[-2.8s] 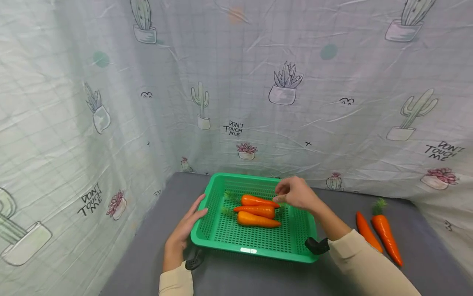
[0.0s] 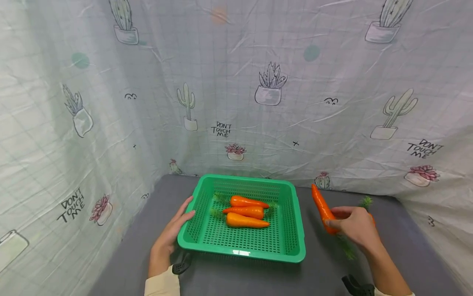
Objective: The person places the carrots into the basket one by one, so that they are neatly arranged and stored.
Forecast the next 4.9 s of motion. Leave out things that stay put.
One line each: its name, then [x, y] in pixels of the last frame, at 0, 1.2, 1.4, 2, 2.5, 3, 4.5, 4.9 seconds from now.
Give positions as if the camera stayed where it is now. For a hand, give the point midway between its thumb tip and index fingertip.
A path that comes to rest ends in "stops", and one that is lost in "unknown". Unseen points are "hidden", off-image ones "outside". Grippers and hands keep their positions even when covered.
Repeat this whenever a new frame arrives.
orange toy carrot: [326, 213] [283, 201] [274, 203] [263, 207] [259, 215] [254, 221] [248, 230] [248, 230]
right hand: [327, 218] [286, 208] [279, 210] [268, 215] [265, 221] [262, 225] [257, 232] [256, 232]

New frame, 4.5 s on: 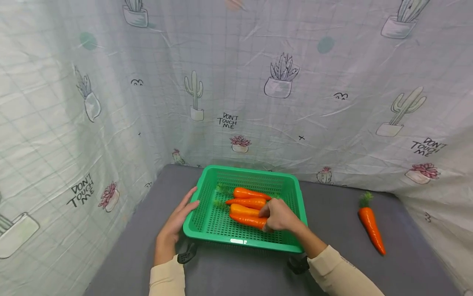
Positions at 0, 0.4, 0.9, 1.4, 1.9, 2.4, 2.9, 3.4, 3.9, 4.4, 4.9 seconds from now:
orange toy carrot: [372, 227] [372, 227] [372, 227] [371, 226] [371, 224] [359, 217] [336, 205] [321, 202] [302, 200] [287, 200] [274, 202]
right hand: [261, 224] [260, 224] [261, 227] [332, 203] [368, 232] [358, 224] [338, 212] [321, 210] [303, 208] [289, 208] [276, 209]

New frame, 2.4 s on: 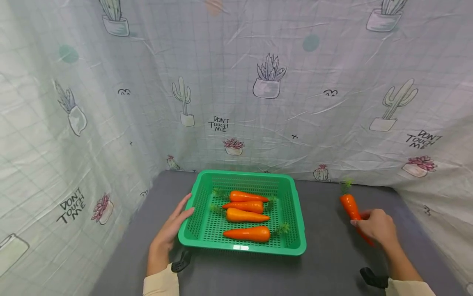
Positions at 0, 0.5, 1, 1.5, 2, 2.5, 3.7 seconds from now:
orange toy carrot: [356, 215] [331, 205] [315, 203] [295, 201] [281, 203] [268, 206] hidden
right hand: [356, 222] [334, 211] [317, 210] [298, 210] [284, 210] [271, 212] unknown

